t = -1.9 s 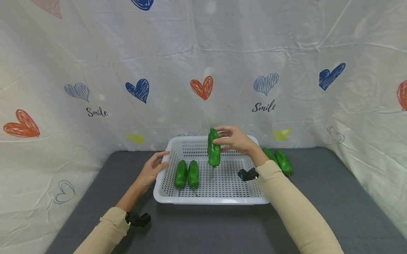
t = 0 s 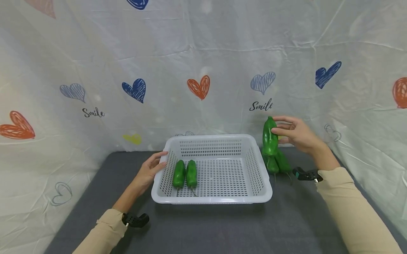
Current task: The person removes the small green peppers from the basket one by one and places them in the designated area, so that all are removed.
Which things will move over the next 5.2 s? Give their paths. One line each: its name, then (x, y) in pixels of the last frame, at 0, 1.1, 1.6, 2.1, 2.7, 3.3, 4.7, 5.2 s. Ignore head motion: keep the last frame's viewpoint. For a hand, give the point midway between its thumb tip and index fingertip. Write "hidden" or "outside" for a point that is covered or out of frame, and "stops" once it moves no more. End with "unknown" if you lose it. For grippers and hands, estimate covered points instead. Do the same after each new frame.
small green pepper: (270, 138) (290, 155) (296, 156) (297, 155) (294, 157) stops
right hand: (270, 126) (290, 144) (296, 145) (296, 145) (293, 149) (292, 150) (285, 136) (263, 132)

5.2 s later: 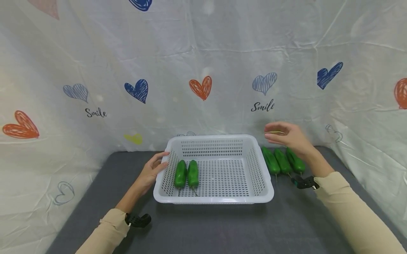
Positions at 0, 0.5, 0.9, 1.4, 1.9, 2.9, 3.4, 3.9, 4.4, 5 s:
right hand: (265, 132) (246, 129) (233, 127) (215, 131) (203, 138) (197, 151) (193, 159) (188, 163) stops

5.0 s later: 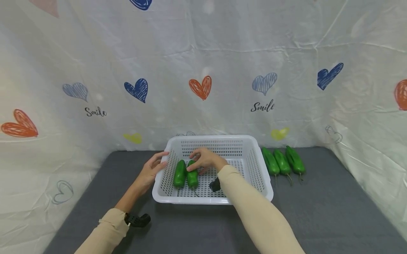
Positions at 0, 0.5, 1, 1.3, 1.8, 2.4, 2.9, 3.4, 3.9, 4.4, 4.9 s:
small green pepper: (192, 174) (193, 175) (194, 174) (198, 172) (207, 166) (213, 155) (216, 146) (225, 142) (238, 143) (253, 144) (268, 143)
right hand: (187, 164) (187, 165) (187, 165) (192, 163) (200, 157) (206, 146) (211, 135) (221, 130) (235, 132) (249, 132) (264, 132)

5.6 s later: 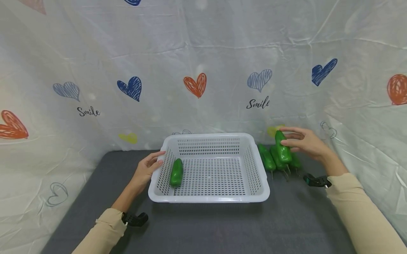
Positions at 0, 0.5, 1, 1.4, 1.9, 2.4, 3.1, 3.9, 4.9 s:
small green pepper: (283, 147) (299, 149) (305, 151) (303, 156) stops
right hand: (280, 136) (297, 138) (303, 143) (301, 147) (301, 148) (302, 142) (292, 130) (257, 123) (228, 121)

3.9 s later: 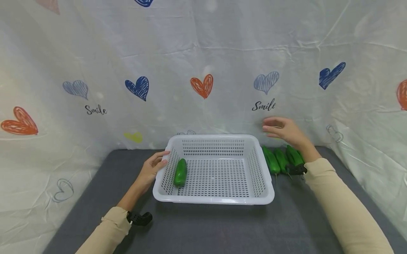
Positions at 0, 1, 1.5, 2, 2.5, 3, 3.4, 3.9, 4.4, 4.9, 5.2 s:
right hand: (263, 125) (233, 122) (219, 124) (206, 128) (199, 135) (190, 143) (185, 149) (182, 159) (179, 162) stops

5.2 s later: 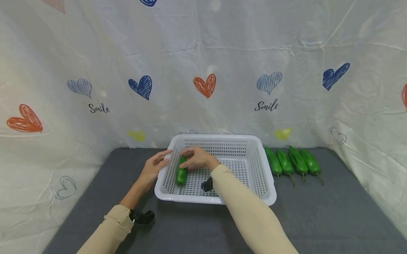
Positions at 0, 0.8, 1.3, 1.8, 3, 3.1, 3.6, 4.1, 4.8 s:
small green pepper: (182, 171) (184, 171) (191, 167) (193, 162) (209, 148) (211, 146) (226, 143) (243, 141) (267, 141)
right hand: (178, 162) (180, 159) (186, 155) (189, 150) (206, 134) (209, 133) (223, 128) (242, 126) (266, 127)

